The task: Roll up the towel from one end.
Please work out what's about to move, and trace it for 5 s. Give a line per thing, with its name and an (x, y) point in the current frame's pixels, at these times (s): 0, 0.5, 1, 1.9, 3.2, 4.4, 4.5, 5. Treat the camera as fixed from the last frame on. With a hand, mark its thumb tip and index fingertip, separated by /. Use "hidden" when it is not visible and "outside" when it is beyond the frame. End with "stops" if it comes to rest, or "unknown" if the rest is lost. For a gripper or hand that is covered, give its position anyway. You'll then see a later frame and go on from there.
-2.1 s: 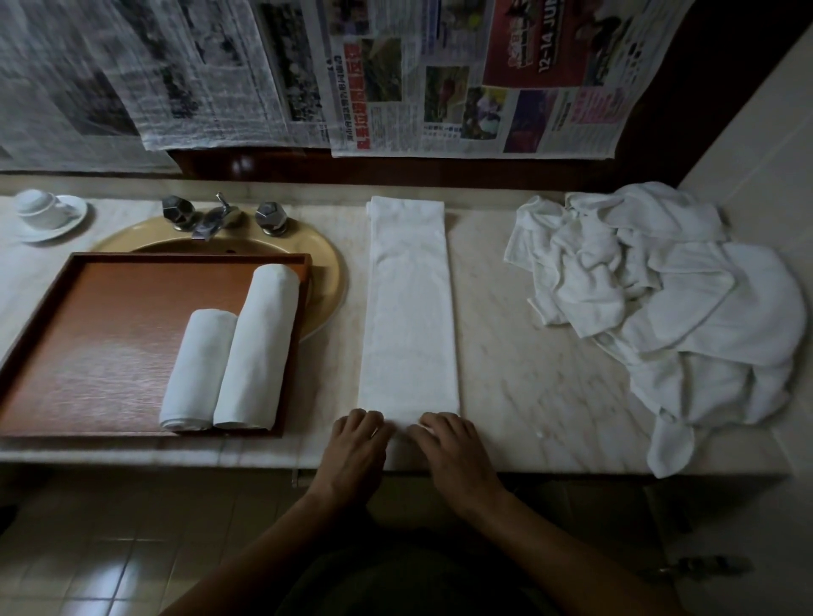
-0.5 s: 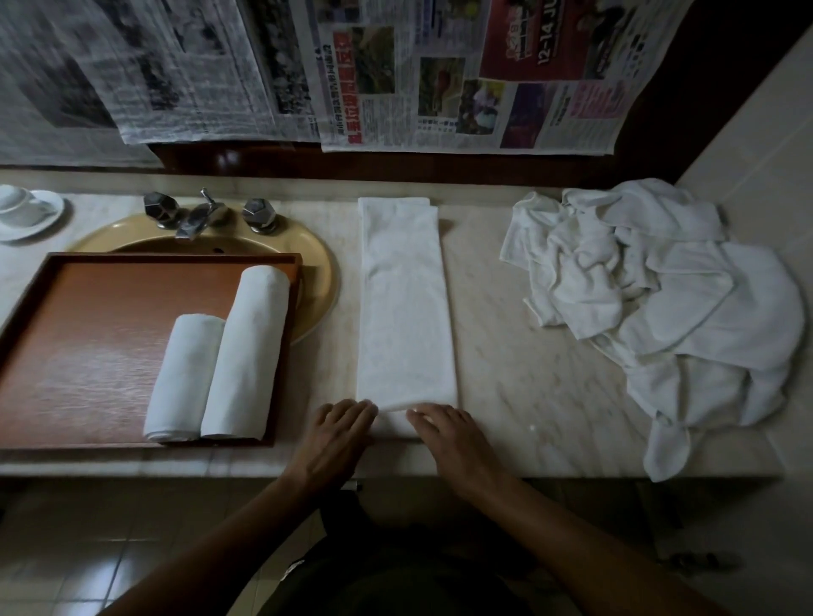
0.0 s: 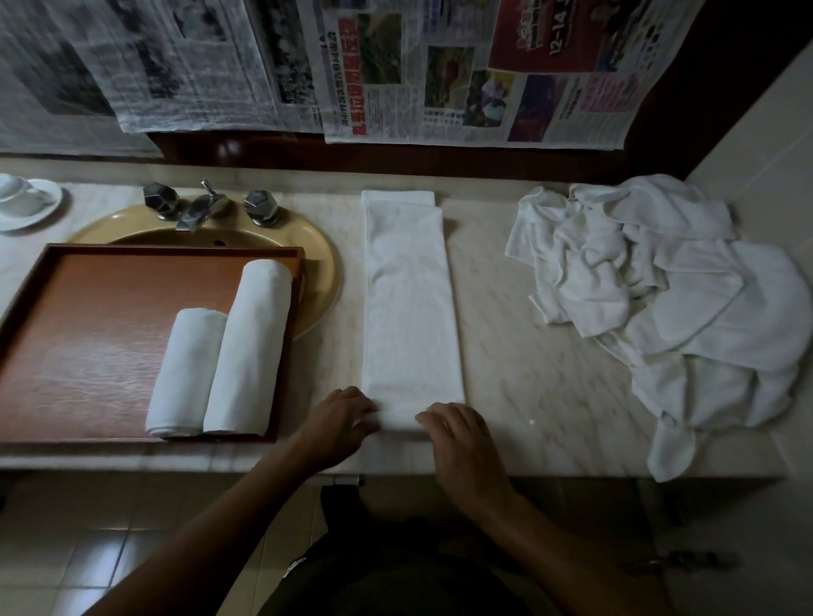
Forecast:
left hand: (383, 419)/(378, 413) (373, 395)/(371, 398) (387, 398)/(389, 401) (377, 444)/(376, 415) (380, 408)/(386, 367) (374, 398)/(359, 395) (372, 395)/(354, 387) (371, 393)/(367, 382)
right hand: (441, 436)/(422, 418) (442, 435)/(418, 408) (428, 408)/(417, 392) (433, 433)/(423, 412) (441, 411)/(415, 374) (433, 438)/(409, 403) (430, 431)/(408, 400) (448, 396)/(458, 395)

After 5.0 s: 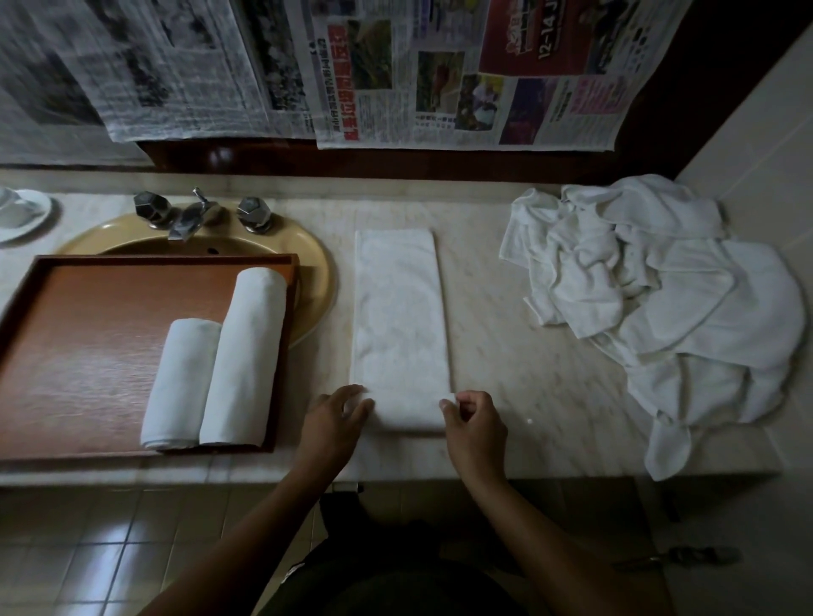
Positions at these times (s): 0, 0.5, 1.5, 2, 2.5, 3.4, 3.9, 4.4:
white hand towel: (400, 330) (401, 334) (398, 335) (392, 353) (392, 341) (401, 376) (401, 375) (401, 366)
left hand: (369, 400)/(364, 388) (369, 412)/(357, 396) (382, 438)/(383, 387) (364, 451)/(361, 421) (362, 407)/(350, 383) (370, 466)/(370, 417) (373, 433)/(367, 419) (387, 428)/(365, 383)
right hand: (446, 400)/(456, 399) (437, 412)/(456, 416) (446, 446)/(420, 396) (429, 439)/(427, 417) (421, 448)/(403, 409) (418, 466)/(415, 420) (417, 421)/(419, 408) (419, 450)/(408, 406)

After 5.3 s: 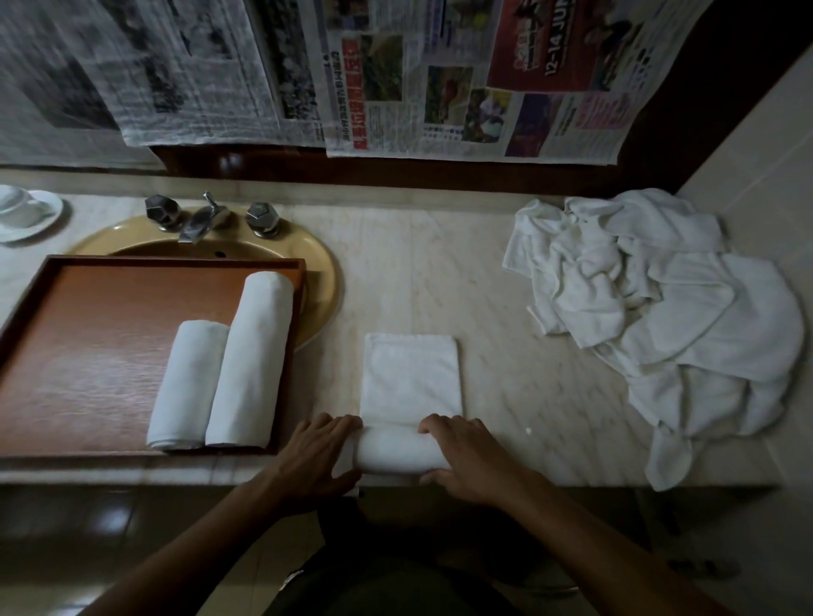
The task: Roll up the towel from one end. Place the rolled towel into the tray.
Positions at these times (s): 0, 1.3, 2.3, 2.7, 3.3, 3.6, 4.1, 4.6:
white hand towel: (408, 409) (405, 408) (402, 409) (394, 389) (375, 427) (322, 425) (203, 428) (184, 371)
left hand: (363, 472)/(361, 422) (389, 420)/(374, 413) (392, 436)/(390, 395) (378, 385)/(350, 378) (348, 407)/(339, 406) (238, 436)/(237, 419) outside/(11, 473) (61, 436)/(47, 418)
right hand: (419, 474)/(421, 426) (423, 425)/(414, 403) (412, 420)/(404, 386) (427, 419)/(397, 363) (386, 465)/(367, 402) (304, 468)/(345, 400) (110, 436)/(137, 412) (65, 307)/(99, 319)

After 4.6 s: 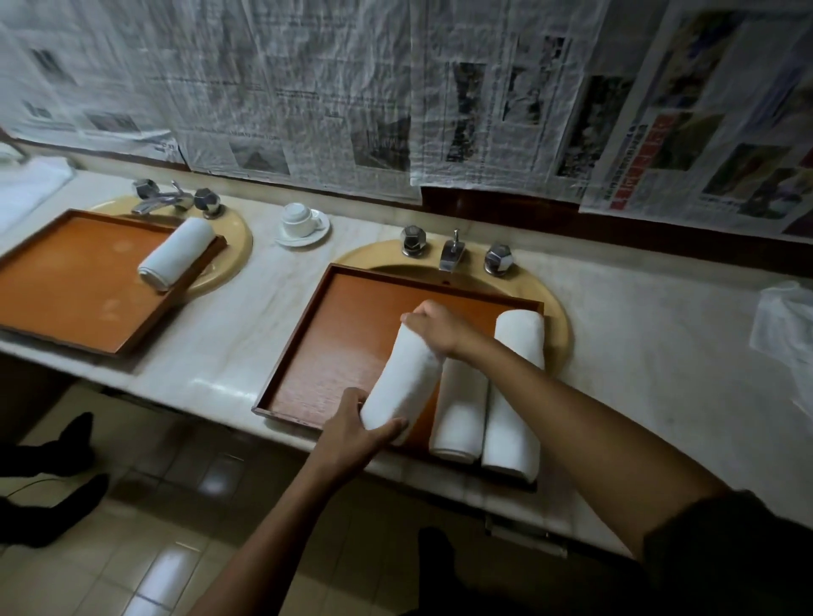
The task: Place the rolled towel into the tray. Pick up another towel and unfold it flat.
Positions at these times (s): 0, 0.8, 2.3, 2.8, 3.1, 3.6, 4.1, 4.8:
white hand towel: (404, 380) (412, 394) (391, 375) stops
left hand: (406, 422)/(375, 402) (419, 387)/(396, 352) (623, 424)/(618, 403) outside outside outside outside outside
right hand: (401, 312)/(411, 325) (469, 353)/(486, 335) (769, 532)/(775, 506) outside outside outside outside outside

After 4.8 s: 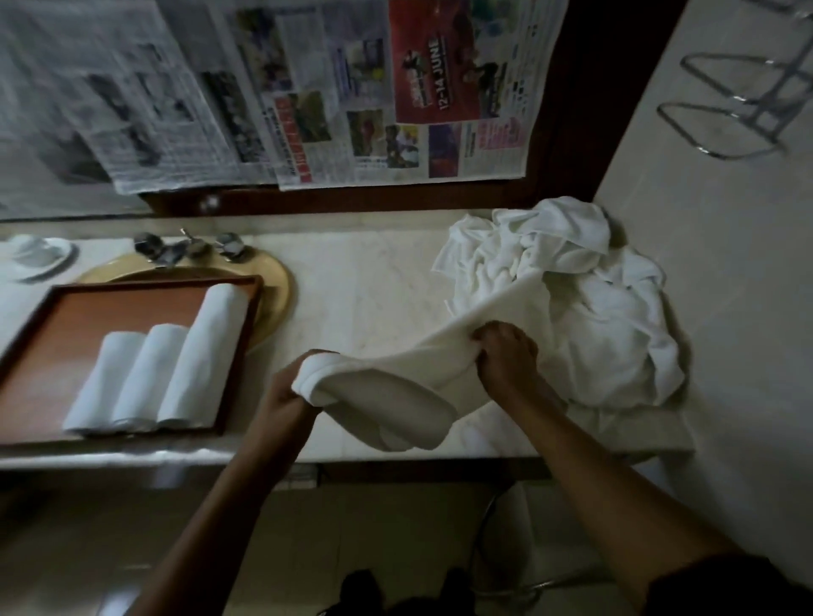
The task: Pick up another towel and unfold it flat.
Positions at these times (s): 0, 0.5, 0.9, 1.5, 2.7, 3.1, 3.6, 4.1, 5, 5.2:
white hand towel: (426, 375) (299, 443) (281, 477) (270, 477) (327, 476) (355, 403) (372, 335) (372, 324) (371, 346) (369, 347)
pile of crumpled white towels: (572, 298) (572, 298) (572, 298) (572, 298) (572, 298) (572, 298) (572, 298) (572, 298) (595, 302) (591, 301)
left hand: (338, 374)/(351, 366) (215, 367)/(231, 361) (251, 410)/(262, 407) (243, 406)/(247, 399) (227, 417)/(224, 428) (264, 316)/(258, 316) (294, 217)/(294, 219) (331, 241)/(326, 220) (365, 327)/(357, 306) (371, 360)/(365, 337)
right hand: (483, 355)/(482, 337) (332, 442)/(334, 448) (283, 435)/(291, 435) (249, 388)/(273, 416) (428, 442)/(428, 437) (441, 319)/(449, 321) (441, 221)/(442, 226) (428, 239)/(434, 222) (498, 289)/(503, 272) (484, 304)/(488, 276)

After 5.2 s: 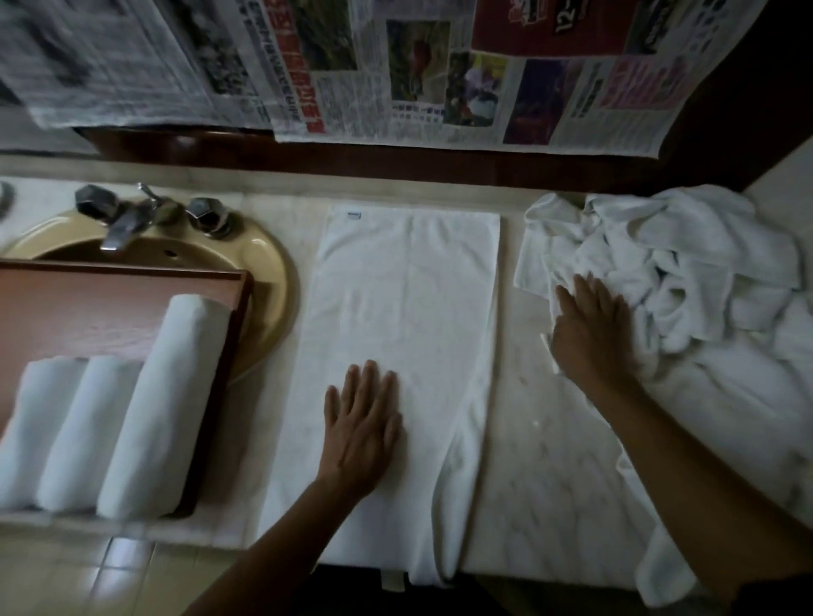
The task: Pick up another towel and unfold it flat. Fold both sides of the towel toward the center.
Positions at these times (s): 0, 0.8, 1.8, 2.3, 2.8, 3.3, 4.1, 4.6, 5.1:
white hand towel: (391, 387) (381, 401) (398, 402) (404, 395) (403, 386) (409, 390) (366, 371) (350, 364) (352, 364)
left hand: (394, 416)/(387, 376) (285, 512)/(273, 499) (311, 488)/(320, 462) (406, 391)/(395, 370) (514, 390)/(494, 369) (502, 372)/(501, 374) (344, 340)/(342, 349) (313, 342)/(312, 351) (313, 345)/(313, 349)
right hand: (552, 339)/(565, 299) (414, 534)/(439, 544) (464, 463)/(469, 435) (488, 309)/(494, 289) (492, 232)/(499, 224) (518, 212)/(504, 212) (367, 221)/(372, 223) (356, 214)/(369, 218) (353, 237)/(351, 230)

